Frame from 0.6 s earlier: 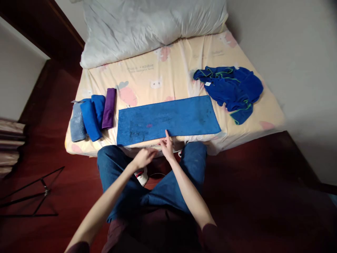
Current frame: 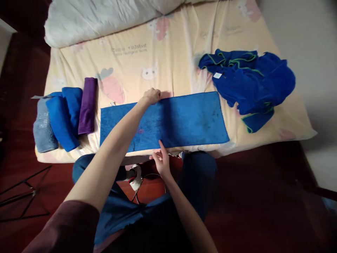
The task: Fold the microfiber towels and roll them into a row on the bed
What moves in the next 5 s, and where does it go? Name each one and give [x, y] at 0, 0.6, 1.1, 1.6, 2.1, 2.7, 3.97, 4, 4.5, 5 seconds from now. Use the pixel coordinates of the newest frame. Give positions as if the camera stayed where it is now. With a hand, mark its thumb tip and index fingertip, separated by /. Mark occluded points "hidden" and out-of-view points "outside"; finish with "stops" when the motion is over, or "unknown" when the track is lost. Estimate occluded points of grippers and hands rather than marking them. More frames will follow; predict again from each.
stained blue microfiber towel: [163, 122] [162, 123] [160, 122] [156, 123] hidden [49, 226] [125, 118] [130, 122] [141, 126] [139, 129]
left hand: [159, 100]/[159, 98] [158, 95]/[157, 91] [157, 95]/[158, 93] outside unknown
right hand: [153, 153]/[158, 141] [154, 154]/[159, 143] [157, 152]/[160, 144] [259, 163]/[260, 128] unknown

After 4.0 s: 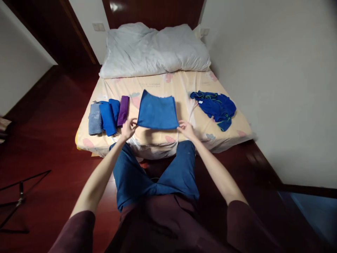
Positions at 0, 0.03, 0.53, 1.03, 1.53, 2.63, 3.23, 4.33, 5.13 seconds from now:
stained blue microfiber towel: [157, 112] [157, 117] [158, 125] [158, 126] [158, 125] [159, 124] [160, 123] [159, 127] [159, 126]
right hand: [178, 127]/[178, 124] [176, 132]/[177, 129] [175, 141]/[175, 138] [173, 145]/[175, 138] [173, 129]/[174, 129] [174, 109]/[173, 112] [169, 119]/[171, 114] [172, 143]/[175, 144] [172, 144]/[171, 141]

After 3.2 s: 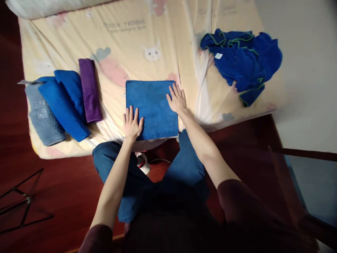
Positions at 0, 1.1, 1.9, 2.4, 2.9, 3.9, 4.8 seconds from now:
stained blue microfiber towel: [152, 110] [152, 117] [152, 114] [152, 115] [152, 115] [152, 108] [152, 105]
left hand: [143, 119]/[137, 109] [127, 146]/[133, 139] [130, 141]/[136, 131] [126, 140]/[133, 131] [125, 136]/[131, 132] [128, 126]/[128, 125] [125, 124]/[127, 125]
right hand: [166, 97]/[167, 87] [174, 139]/[178, 137] [174, 137]/[172, 132] [178, 136]/[173, 133] [178, 135]/[171, 129] unknown

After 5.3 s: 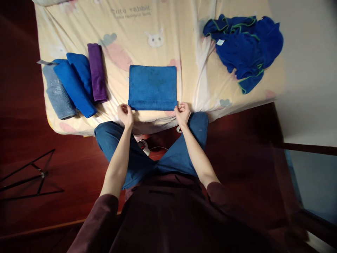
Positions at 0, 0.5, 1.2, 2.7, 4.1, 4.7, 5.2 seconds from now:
stained blue microfiber towel: [153, 88] [153, 88] [153, 89] [153, 94] [154, 100] stops
left hand: [127, 106]/[127, 105] [144, 113]/[145, 102] [134, 112]/[138, 105] [133, 108]/[132, 111] [136, 120]/[142, 111] [134, 110]/[132, 106] [133, 108]/[128, 103]
right hand: [177, 106]/[178, 104] [165, 112]/[161, 104] [175, 108]/[167, 104] [181, 99]/[181, 105] [178, 112]/[172, 106] [178, 102]/[180, 99] [180, 101]/[183, 94]

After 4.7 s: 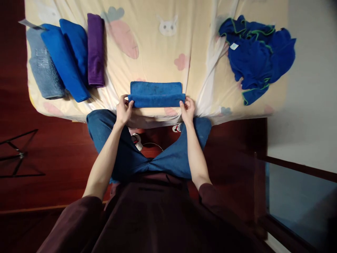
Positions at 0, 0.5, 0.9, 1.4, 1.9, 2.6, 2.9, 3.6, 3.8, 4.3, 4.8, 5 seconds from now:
stained blue microfiber towel: [156, 95] [156, 95] [157, 96] [157, 95] [157, 103] [157, 100] [156, 103] stops
left hand: [133, 102]/[130, 96] [132, 99]/[127, 93] [144, 110]/[146, 98] [136, 107]/[143, 95] [132, 115]/[141, 105] [134, 103]/[132, 96] [133, 99]/[130, 95] [152, 112]/[154, 101] [149, 110]/[148, 98] [143, 118]/[140, 115] [139, 102]/[138, 107] [138, 100]/[134, 105]
right hand: [180, 102]/[183, 98] [183, 101]/[187, 94] [168, 108]/[168, 98] [176, 108]/[171, 97] [178, 113]/[174, 107] [178, 105]/[181, 100] [180, 103]/[184, 96] [157, 112]/[154, 102] [163, 109]/[160, 100] [179, 104]/[180, 98] [178, 107]/[177, 102] [178, 108]/[177, 102]

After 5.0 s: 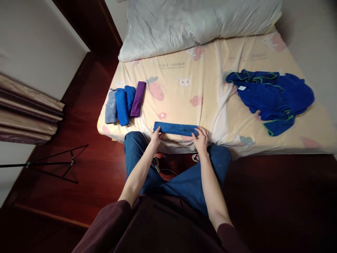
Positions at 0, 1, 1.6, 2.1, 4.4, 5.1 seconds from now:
stained blue microfiber towel: [176, 129] [141, 106] [130, 110] [130, 106] stops
royal blue microfiber towel: [289, 96] [289, 96] [289, 96] [289, 96] [313, 70] [180, 174]
left hand: [161, 125]/[158, 129] [130, 102]/[126, 98] [116, 105]/[111, 97] [145, 127]/[148, 123] [142, 138]/[142, 134] [173, 191]/[176, 180]
right hand: [194, 133]/[193, 129] [143, 121]/[146, 118] [137, 126]/[138, 122] [181, 150]/[181, 148] outside [176, 181]/[175, 181]

